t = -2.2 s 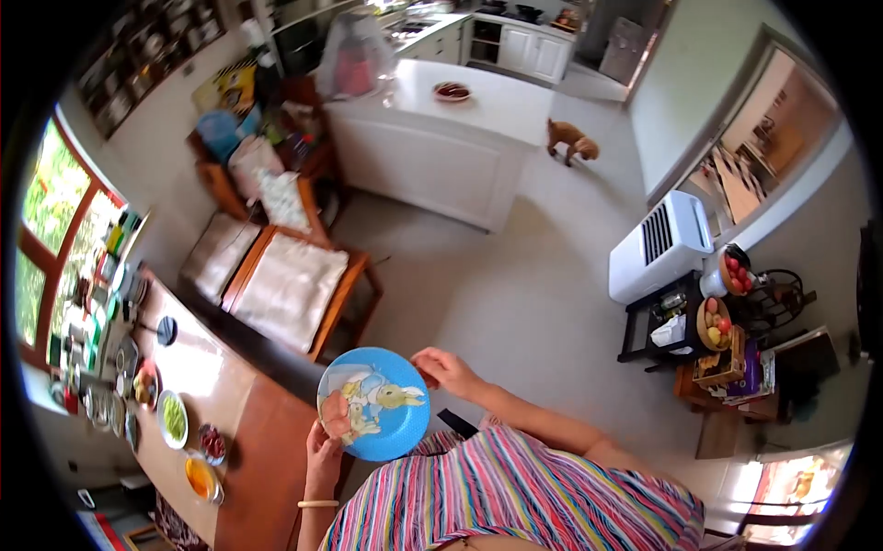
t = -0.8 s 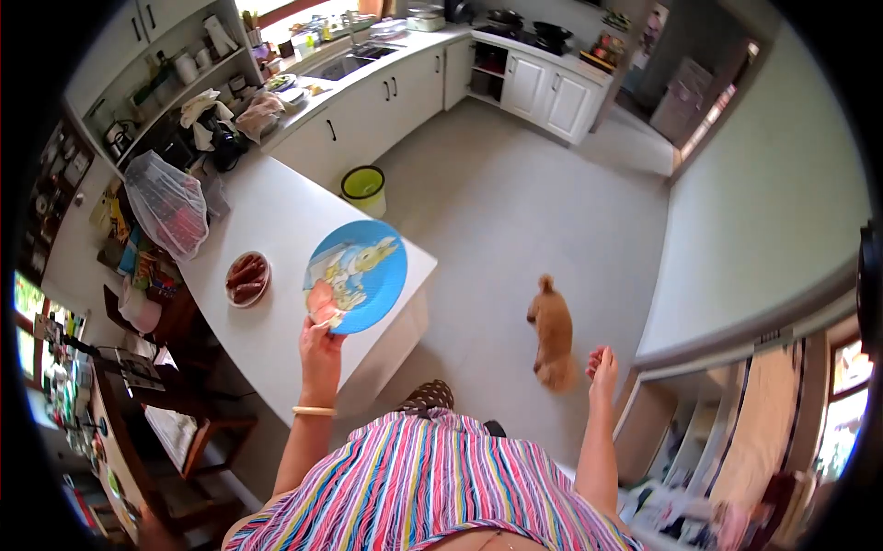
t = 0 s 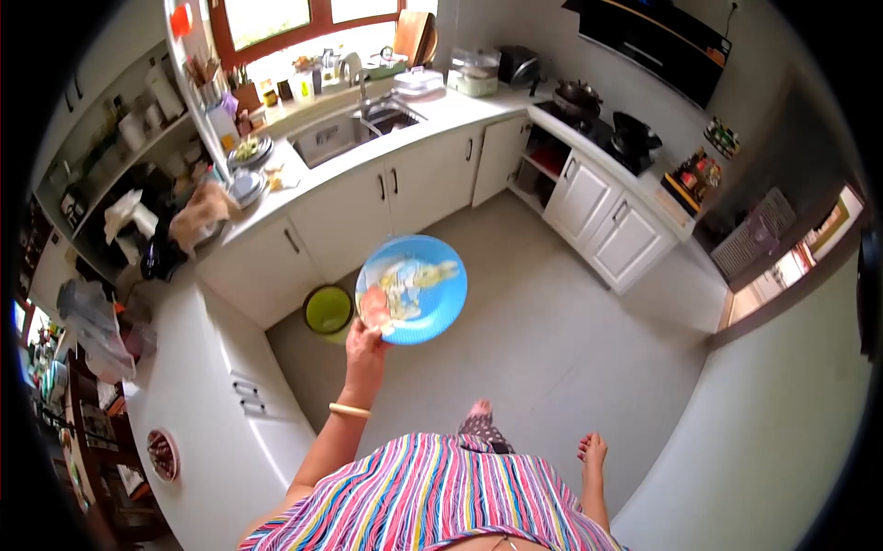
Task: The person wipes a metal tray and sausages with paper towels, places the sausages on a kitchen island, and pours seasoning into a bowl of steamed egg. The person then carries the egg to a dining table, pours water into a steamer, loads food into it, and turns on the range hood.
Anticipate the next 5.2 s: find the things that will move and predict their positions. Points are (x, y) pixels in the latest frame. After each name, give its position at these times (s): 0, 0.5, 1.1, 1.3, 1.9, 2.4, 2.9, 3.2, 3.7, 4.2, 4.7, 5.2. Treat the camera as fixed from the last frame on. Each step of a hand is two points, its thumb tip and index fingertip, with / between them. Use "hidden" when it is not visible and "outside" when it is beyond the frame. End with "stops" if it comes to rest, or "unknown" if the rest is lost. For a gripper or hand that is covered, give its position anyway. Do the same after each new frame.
blue rabbit plate: (411, 289) (440, 159) (447, 112) stops
clear steamer tray with perforated metal bottom: (476, 62) (476, 62) (476, 62) (476, 62) (474, 62) (438, 30) (381, 79) (378, 83) (389, 105) (397, 121) stops
beige steaming cloth with filling: hidden hidden hidden hidden hidden (476, 65) (476, 65) (476, 65) (476, 65) (476, 65) (474, 65) (462, 51)
left hand: (377, 329)/(377, 312) (427, 168)/(425, 165) (439, 115)/(438, 115) (438, 117)/(436, 118) (458, 53)/(456, 65) (419, 36)/(414, 40) (372, 100)/(354, 89) (365, 105)/(351, 95) (364, 113)/(351, 117) (371, 125)/(370, 132) (368, 119)/(364, 135) (375, 99)/(370, 103)
right hand: (596, 432)/(587, 436) (579, 185)/(572, 189) (536, 87)/(531, 90) (519, 59)/(515, 62) (489, 50)/(489, 59) (460, 21)/(454, 22) (406, 76)/(397, 57) (404, 78)/(395, 60) (411, 101)/(412, 105) (446, 69)/(445, 68) (476, 68)/(473, 65) (468, 45)/(464, 47)

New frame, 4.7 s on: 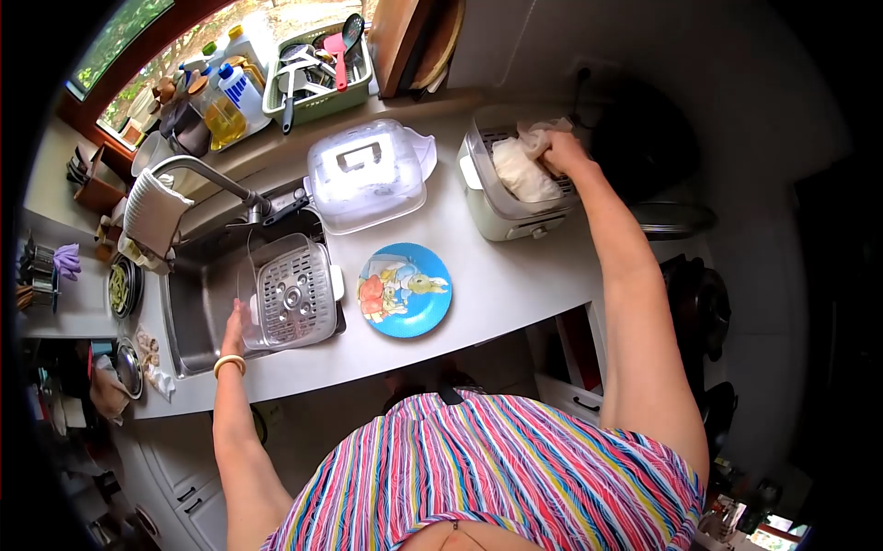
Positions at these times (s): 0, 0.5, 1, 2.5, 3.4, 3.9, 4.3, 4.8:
beige steaming cloth with filling: (544, 141) (481, 171) (361, 300) (403, 298) (417, 302) (415, 302) (417, 294) (426, 300)
left hand: (234, 299)/(243, 304) (222, 296)/(220, 293) (350, 299)/(355, 288) (360, 317)/(344, 294) (383, 264)/(390, 252) (373, 256)/(371, 258) (379, 251)/(378, 238) (413, 249)/(411, 233)
right hand: (543, 152)/(541, 136) (512, 163)/(498, 153) (456, 250)/(456, 221) (440, 267)/(441, 258) (458, 268)/(456, 268) (459, 270)/(456, 268) (498, 249)/(500, 246) (519, 169)/(529, 149)

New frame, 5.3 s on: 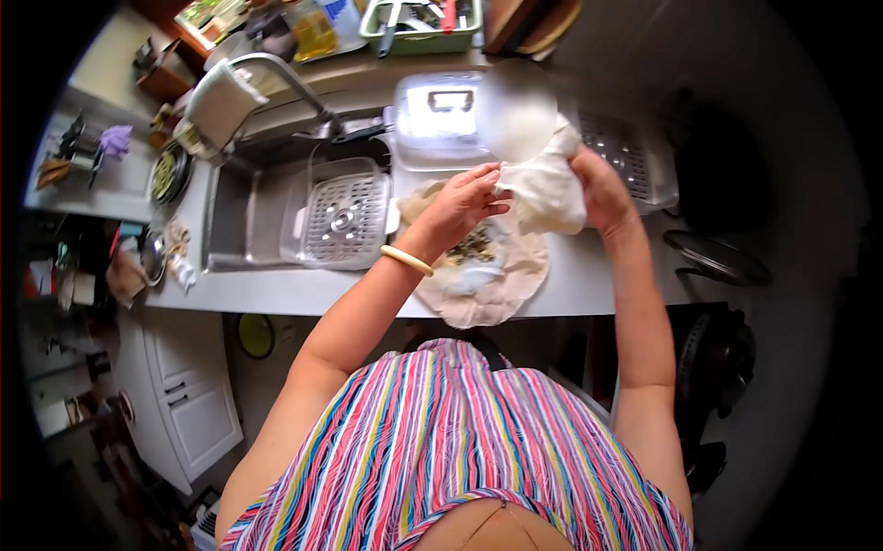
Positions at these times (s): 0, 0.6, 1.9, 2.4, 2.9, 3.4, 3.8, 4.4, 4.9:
white steaming cloth: (545, 189) (426, 245) (443, 226) (450, 228) (468, 218) (421, 233) (406, 236) (549, 203) (584, 262)
pale yellow food sheets: hidden hidden (452, 233) (449, 225) (447, 227) (440, 234) (429, 231) (445, 232) (444, 237)
left hand: (492, 176)/(505, 168) (413, 259)/(407, 257) (429, 244)/(430, 238) (438, 243)/(428, 236) (420, 235)/(415, 224) (443, 237)/(430, 232) (464, 250)/(456, 239) (421, 241)/(416, 244) (390, 275)/(384, 261)
right hand: (568, 162)/(546, 143) (454, 240)/(461, 222) (484, 177)/(474, 182) (499, 184)/(489, 189) (550, 179)/(532, 177) (527, 170)/(503, 166) (500, 181)/(482, 181) (706, 183)/(680, 161) (641, 260)/(644, 250)

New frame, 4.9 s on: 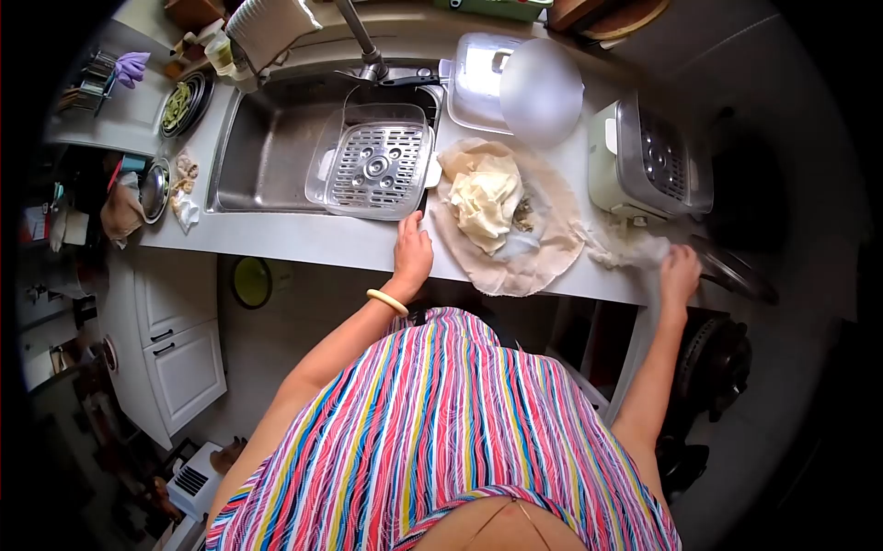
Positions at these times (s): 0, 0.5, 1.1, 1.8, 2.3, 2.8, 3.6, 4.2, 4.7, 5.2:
beige steaming cloth with filling: (506, 219) (511, 220) (492, 205) (494, 196) (492, 196) (494, 203) (501, 201) (496, 196) (500, 206) (500, 206)
left hand: (424, 231)/(419, 215) (449, 213)/(441, 212) (447, 222)/(440, 206) (459, 156)/(466, 150) (473, 150)/(468, 146) (491, 233)/(491, 222) (486, 224)/(495, 211) (498, 217)/(497, 185) (194, 253)/(195, 251) (158, 196)/(153, 177)
right hand: (672, 257)/(676, 248) (576, 215)/(583, 213) (468, 229)/(463, 215) (522, 212)/(503, 206) (511, 147)/(527, 139) (522, 172)/(522, 148) (527, 231)/(526, 218) (511, 202)/(514, 177) (437, 187)/(421, 171) (173, 180)/(177, 183)

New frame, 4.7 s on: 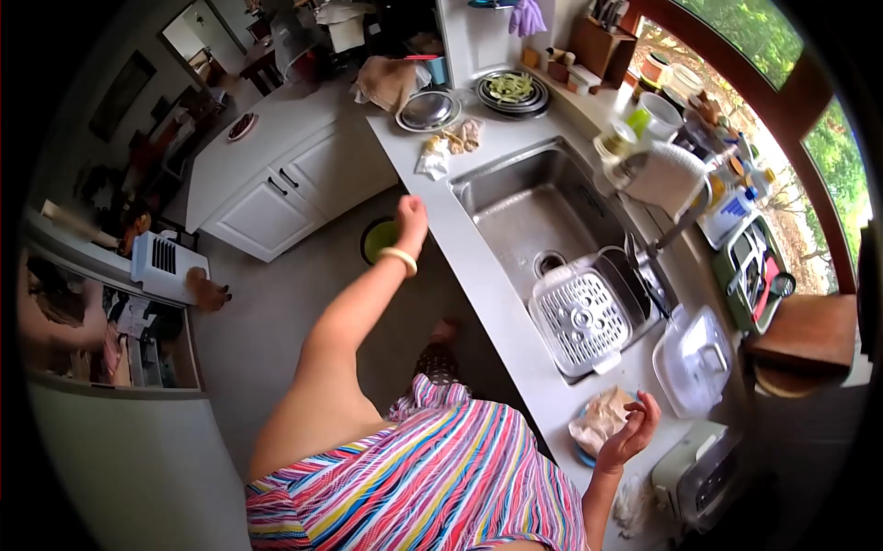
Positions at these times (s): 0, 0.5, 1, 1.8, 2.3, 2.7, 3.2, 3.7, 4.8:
clear steamer tray with white handles: (712, 472) (712, 472) (712, 472) (712, 472) (712, 472) (712, 472) (712, 472) (712, 472) (779, 506)
round metal cover plate: (428, 110) (426, 106) (408, 72) (437, 128) stops
white plate of sliced eggplant: (429, 121) (429, 121) (432, 115) (622, 273) (723, 510) (728, 519) (723, 487) (720, 483) (791, 504)
left hand: (421, 202)/(422, 202) (431, 120)/(443, 104) (398, 72)/(411, 58) (421, 132)/(425, 133) (697, 365)/(719, 374) (724, 511)/(727, 519) (758, 420)/(765, 422) (712, 445)/(698, 432) (807, 490)/(796, 475)
right hand: (641, 413)/(644, 396) (466, 137)/(463, 141) (452, 122)/(454, 130) (627, 344)/(618, 338) outside/(688, 550) (707, 547)/(702, 547) (717, 515)/(713, 517) (738, 506)/(724, 520) unknown

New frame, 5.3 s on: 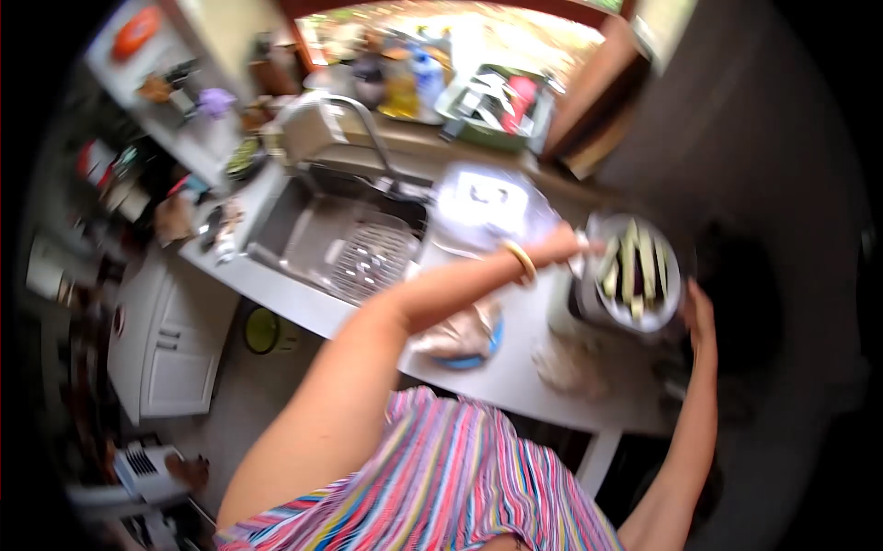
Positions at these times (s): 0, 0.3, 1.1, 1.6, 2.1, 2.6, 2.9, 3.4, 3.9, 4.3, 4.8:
clear steamer tray with white handles: (631, 277) (618, 287) (616, 286) (616, 286) (616, 286) (616, 286) (616, 286) (616, 286) (618, 292) (623, 259) (621, 250)
white plate of sliced eggplant: (636, 271) (622, 283) (622, 282) (622, 282) (622, 282) (622, 282) (622, 282) (622, 282) (624, 284) (628, 252) (624, 240)
clear measuring jug with green handle: (312, 113) (312, 113) (325, 88) (312, 76) (277, 51) (516, 337) (547, 371) stops
left hand: (602, 251)/(571, 258) (591, 266)/(560, 270) (311, 98)/(313, 103) (292, 84)/(295, 86) (203, 71)/(216, 64) (452, 342)/(448, 354) (499, 375)/(495, 381) (502, 359)/(502, 357) (590, 258)/(568, 272) (596, 221)/(574, 236) (585, 211)/(579, 219)
right hand: (692, 282)/(682, 281) (672, 293)/(665, 293) (617, 342)/(621, 334) (634, 397)/(644, 391) (663, 392)/(661, 385) (590, 338)/(588, 348) (600, 341)/(587, 348) (697, 339)/(684, 337) (678, 279)/(669, 281) (679, 246)/(671, 251) (699, 284)/(688, 285)

